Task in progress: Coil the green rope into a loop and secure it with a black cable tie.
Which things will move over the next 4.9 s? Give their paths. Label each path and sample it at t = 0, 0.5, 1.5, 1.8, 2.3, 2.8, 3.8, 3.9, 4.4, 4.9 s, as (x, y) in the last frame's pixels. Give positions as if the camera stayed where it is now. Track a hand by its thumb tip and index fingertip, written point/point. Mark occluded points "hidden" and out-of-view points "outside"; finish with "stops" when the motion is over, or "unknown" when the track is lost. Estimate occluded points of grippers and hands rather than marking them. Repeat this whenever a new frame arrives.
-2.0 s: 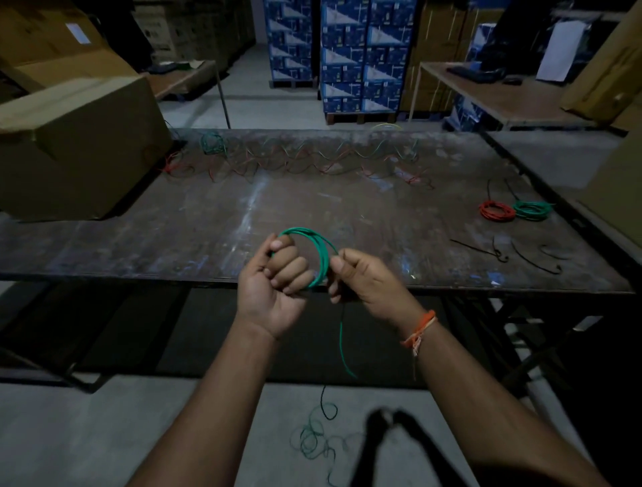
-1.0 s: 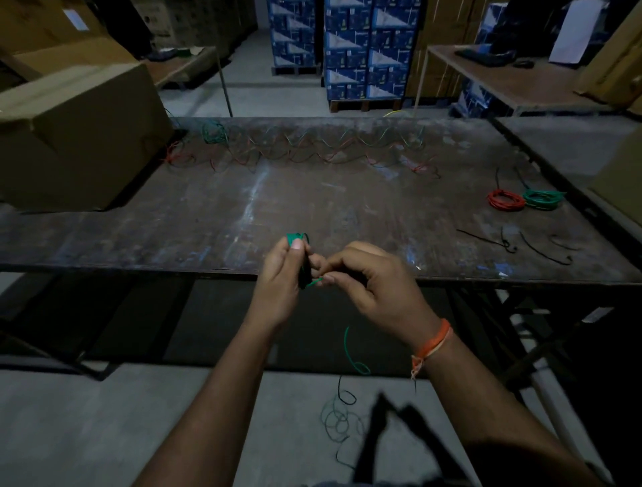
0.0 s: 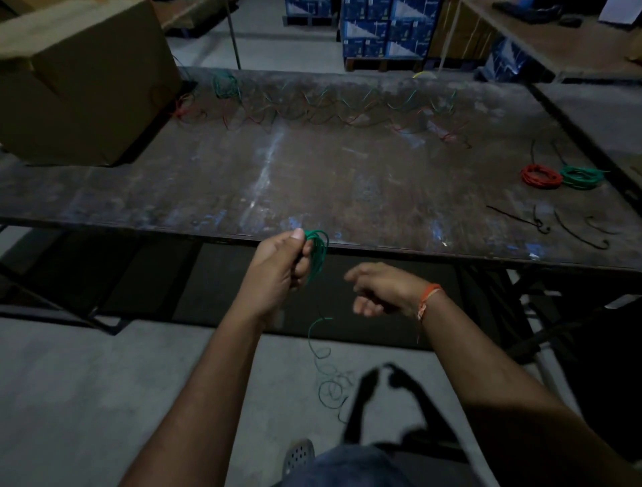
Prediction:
green rope: (314, 255) (323, 247) (293, 218) (315, 220) (338, 176) (327, 170) (384, 212) (384, 213) (386, 207) (393, 208)
left hand: (302, 227)/(305, 253) (312, 223)/(312, 249) (267, 188)/(269, 213) (302, 191)/(300, 215) (320, 155)/(326, 157) (305, 154)/(311, 156) (370, 189)/(376, 205) (368, 188)/(374, 202) (373, 184)/(383, 203) (385, 184)/(394, 199)
right hand: (360, 287)/(346, 286) (281, 311)/(280, 301) (334, 286)/(336, 287) (339, 263)/(327, 237) (380, 200)/(379, 196) (411, 210)/(408, 206) (392, 193)/(384, 185) (390, 194)/(375, 189) (395, 193)/(381, 199) (399, 195)/(389, 203)

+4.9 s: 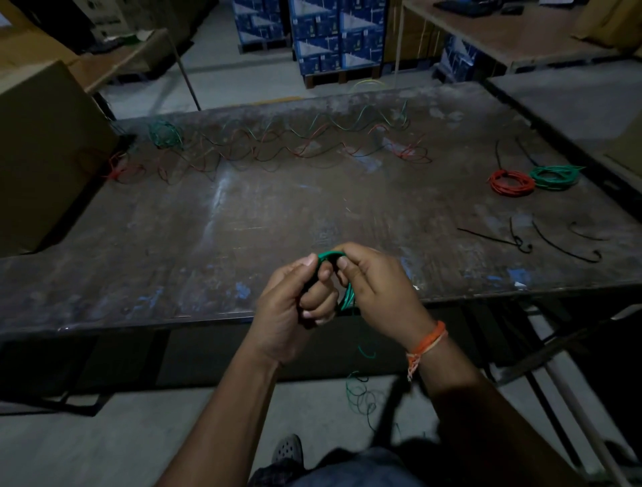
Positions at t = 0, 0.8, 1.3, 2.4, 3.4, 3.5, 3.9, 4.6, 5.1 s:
green rope: (333, 280) (278, 259) (279, 261) (336, 265) (276, 245) (264, 245) (292, 259) (322, 267) (325, 271)
left hand: (315, 256)/(327, 276) (247, 246)/(250, 256) (254, 239)/(264, 246) (318, 242)/(326, 259) (246, 228)/(255, 234) (229, 226)/(244, 233) (287, 240)/(303, 258) (300, 239)/(312, 264) (312, 245)/(318, 261)
right hand: (340, 259)/(332, 268) (368, 295)/(370, 291) (360, 289)/(356, 289) (338, 238)/(322, 245) (358, 300)/(350, 304) (359, 306)/(350, 306) (331, 278)/(324, 276) (332, 243)/(319, 247) (336, 244)/(338, 266)

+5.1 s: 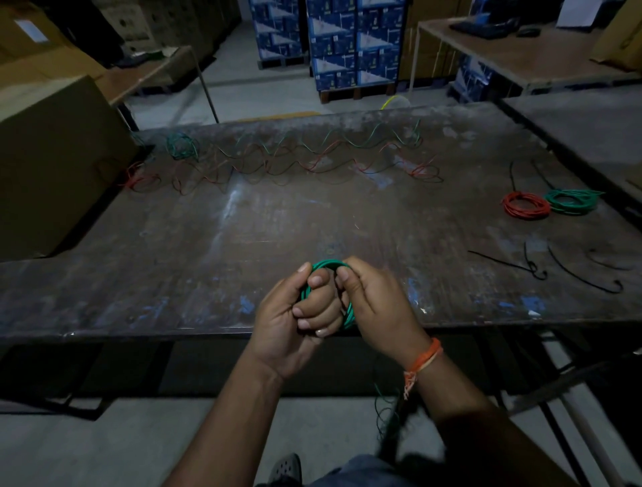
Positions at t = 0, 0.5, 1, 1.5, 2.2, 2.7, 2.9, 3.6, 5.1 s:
green rope: (329, 293) (286, 268) (277, 278) (303, 287) (321, 297) (338, 300) (329, 294) (306, 288) (335, 325)
left hand: (316, 266)/(322, 283) (262, 253)/(264, 259) (248, 258)/(264, 267) (294, 267)/(306, 290) (298, 273)/(309, 295) (321, 272)/(332, 294) (308, 269)/(313, 283) (286, 265)/(306, 282) (322, 300)/(327, 316)
right hand: (341, 266)/(342, 288) (352, 305)/(355, 311) (351, 312)/(345, 314) (315, 300)/(307, 288) (332, 269)/(315, 267) (351, 273)/(343, 292) (357, 282)/(343, 294) (355, 338)/(353, 341) (355, 286)/(342, 305)

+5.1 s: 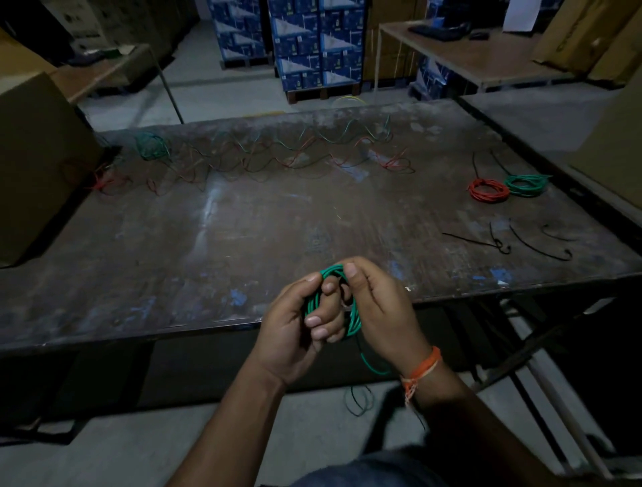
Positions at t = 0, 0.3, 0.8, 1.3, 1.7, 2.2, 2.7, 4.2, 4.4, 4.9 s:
green rope: (335, 299) (300, 296) (268, 316) (315, 291) (386, 274) (384, 245) (352, 240) (251, 271) (252, 278) (211, 267)
left hand: (322, 276)/(328, 290) (280, 270)/(286, 283) (248, 286)/(252, 306) (301, 261)/(302, 278) (373, 246)/(380, 267) (356, 228)/(371, 236) (318, 226)/(334, 230) (236, 241)/(250, 265) (237, 248)/(241, 270) (187, 249)/(196, 258)
right hand: (350, 262)/(339, 282) (306, 277)/(295, 265) (278, 290)/(269, 295) (331, 277)/(337, 264) (398, 249)/(389, 249) (418, 244)/(401, 246) (430, 263)/(427, 261) (258, 227)/(258, 260) (265, 239)/(264, 268) (271, 326)/(281, 330)

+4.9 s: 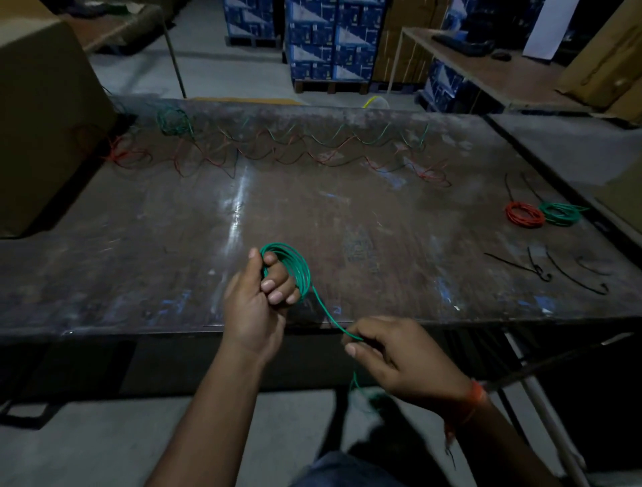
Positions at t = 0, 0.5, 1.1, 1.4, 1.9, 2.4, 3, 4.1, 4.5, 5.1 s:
green rope: (285, 272) (296, 280) (321, 286) (338, 283) (352, 292) (343, 292) (324, 287) (347, 302) (357, 308) (317, 281)
left hand: (257, 249)/(271, 261) (273, 251)/(295, 274) (315, 261)/(329, 285) (315, 256)/(329, 282) (334, 251)/(351, 281) (317, 254)/(331, 276) (319, 261)/(329, 291) (354, 287)/(359, 301) (338, 276)/(340, 302) (285, 254)/(304, 270)
right hand: (348, 343)/(353, 347) (313, 328)/(333, 338) (323, 284)/(327, 285) (345, 252)/(348, 251) (365, 246)/(356, 277) (357, 263)/(351, 286) (337, 308)/(341, 316) (359, 292)/(359, 295) (371, 272)/(372, 272) (339, 351)/(348, 346)

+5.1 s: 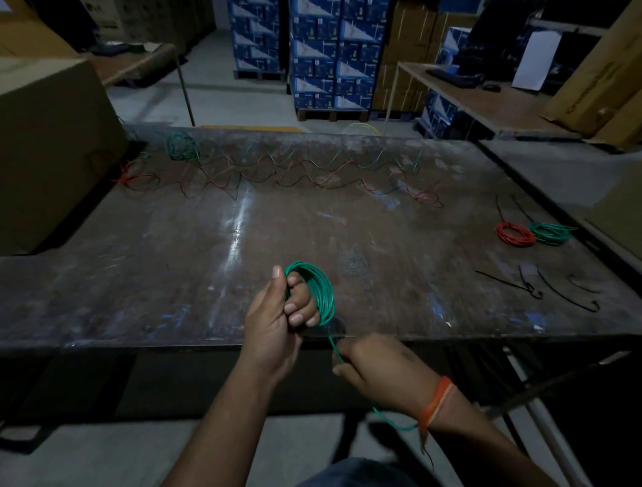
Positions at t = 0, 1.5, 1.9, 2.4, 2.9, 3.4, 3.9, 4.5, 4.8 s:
green rope: (309, 294) (337, 318) (331, 319) (329, 320) (346, 319) (371, 313) (453, 292) (457, 267) (454, 269)
left hand: (279, 267)/(296, 283) (327, 294)/(338, 310) (306, 291)/(329, 312) (302, 273)/(332, 310) (335, 282)/(336, 311) (357, 267)/(362, 299) (458, 263)/(445, 276) (455, 242)/(446, 255) (451, 245)/(446, 256)
right hand: (330, 363)/(340, 359) (373, 276)/(363, 278) (354, 296)/(356, 295) (361, 311)/(351, 289) (363, 305)/(353, 274) (389, 297)/(383, 275) (467, 286)/(462, 268) (500, 277)/(498, 270) (500, 289)/(496, 280)

